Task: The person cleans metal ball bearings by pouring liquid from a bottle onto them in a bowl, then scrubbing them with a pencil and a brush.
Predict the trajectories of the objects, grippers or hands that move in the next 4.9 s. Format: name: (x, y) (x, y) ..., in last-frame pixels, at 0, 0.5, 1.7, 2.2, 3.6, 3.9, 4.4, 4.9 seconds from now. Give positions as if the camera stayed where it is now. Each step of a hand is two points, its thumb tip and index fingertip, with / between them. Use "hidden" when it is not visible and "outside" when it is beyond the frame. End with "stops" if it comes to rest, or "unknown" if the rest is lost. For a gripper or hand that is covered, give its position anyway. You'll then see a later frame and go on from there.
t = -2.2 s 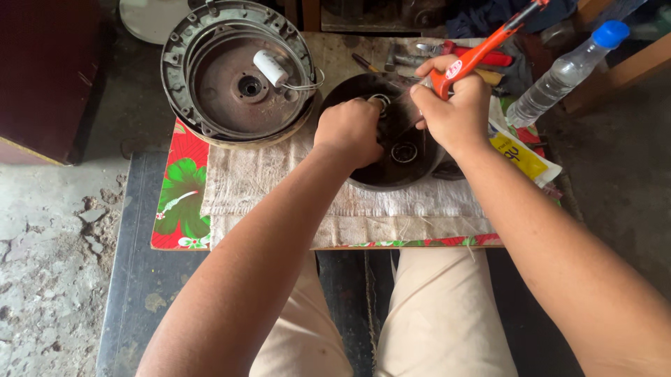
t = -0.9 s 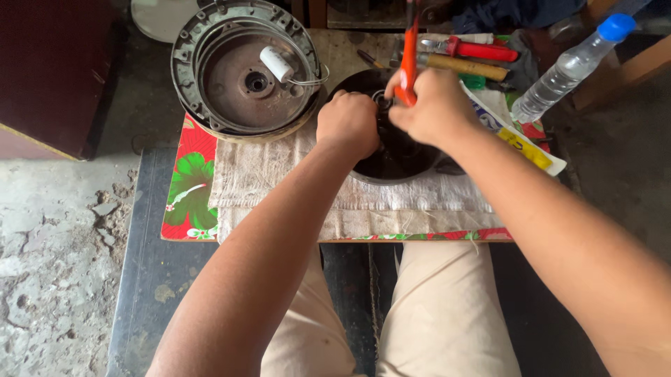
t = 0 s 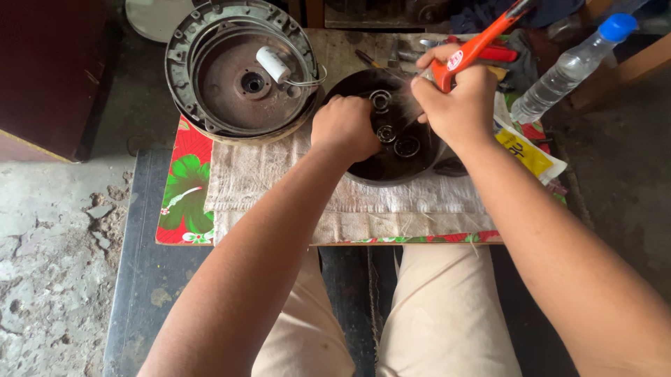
orange-handled paintbrush: (457, 61) (416, 66) (407, 69) (409, 67) (406, 68) (400, 66) (412, 66) (407, 65)
left hand: (370, 140)/(365, 122) (365, 132)/(361, 104) (363, 130)/(364, 98) (364, 130)/(364, 98) (364, 130)/(360, 102) (360, 127)/(359, 102) (363, 128)/(361, 102) (366, 127)/(363, 101)
right hand: (411, 84)/(414, 72) (391, 102)/(394, 89) (384, 102)/(386, 86) (389, 102)/(389, 87) (388, 104)/(390, 89) (387, 107)/(389, 93) (391, 106)/(392, 92) (389, 100)/(392, 88)

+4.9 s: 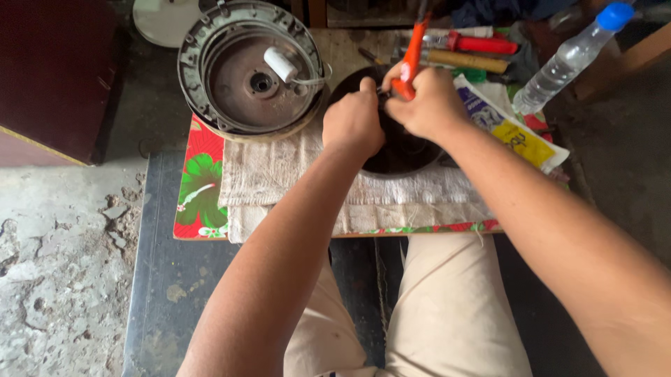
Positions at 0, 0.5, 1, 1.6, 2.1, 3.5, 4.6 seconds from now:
orange-handled paintbrush: (410, 63) (413, 58) (417, 59) (466, 51) (471, 53) (420, 56) (433, 71)
small metal ball bearing: hidden hidden (385, 130) (385, 123) (387, 121) (382, 127) (357, 151)
left hand: (370, 125)/(367, 99) (369, 126)/(365, 98) (369, 132)/(365, 103) (381, 141)/(385, 113) (391, 139)/(379, 121) (380, 139)/(370, 121) (359, 130)/(358, 118)
right hand: (393, 97)/(396, 86) (388, 96)/(391, 83) (406, 89)/(405, 76) (422, 72)/(428, 58) (427, 74)/(432, 60) (407, 85)/(409, 66) (399, 105)/(407, 82)

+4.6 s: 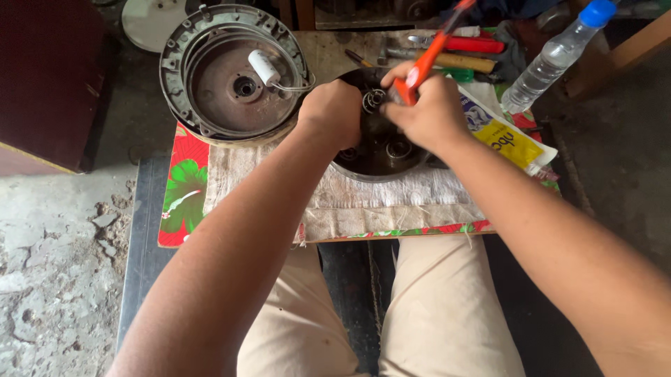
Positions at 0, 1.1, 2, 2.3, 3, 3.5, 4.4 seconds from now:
orange-handled paintbrush: (419, 71) (400, 65) (431, 64) (404, 67) (395, 73) (390, 74) (397, 77)
left hand: (348, 132)/(347, 120) (367, 137)/(363, 122) (368, 147)/(366, 123) (364, 142)/(362, 123) (361, 129)/(360, 119) (361, 134)/(360, 122) (362, 138)/(359, 125)
right hand: (387, 106)/(393, 83) (384, 102)/(386, 84) (387, 100)/(395, 80) (375, 108)/(377, 88) (380, 118)/(377, 96) (376, 110)/(375, 87) (388, 120)/(382, 100)

